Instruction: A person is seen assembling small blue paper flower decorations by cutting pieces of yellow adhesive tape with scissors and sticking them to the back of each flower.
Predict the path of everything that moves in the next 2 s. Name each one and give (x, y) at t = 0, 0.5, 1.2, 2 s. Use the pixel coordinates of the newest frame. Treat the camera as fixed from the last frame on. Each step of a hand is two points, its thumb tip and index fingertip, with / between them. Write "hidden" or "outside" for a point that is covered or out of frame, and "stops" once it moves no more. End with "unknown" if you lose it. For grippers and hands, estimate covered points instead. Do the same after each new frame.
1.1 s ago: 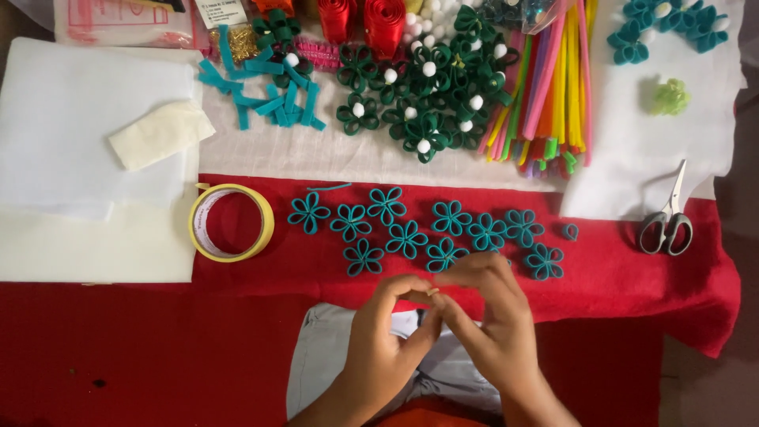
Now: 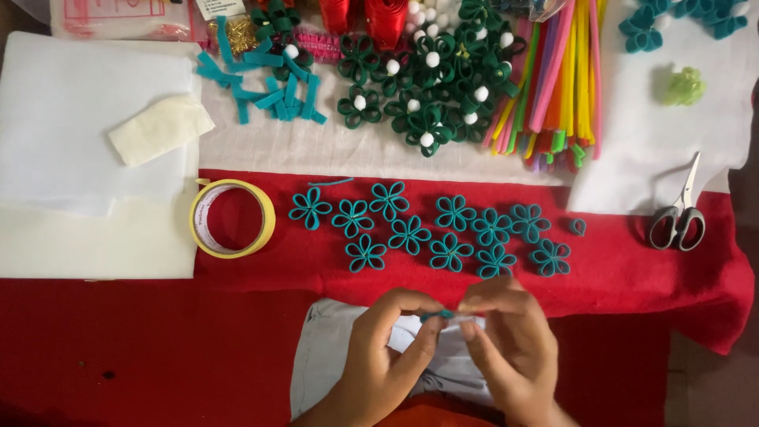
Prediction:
right hand: (464, 331)/(471, 305) (457, 337)/(461, 319) (453, 333)/(464, 317) (449, 336)/(454, 318)

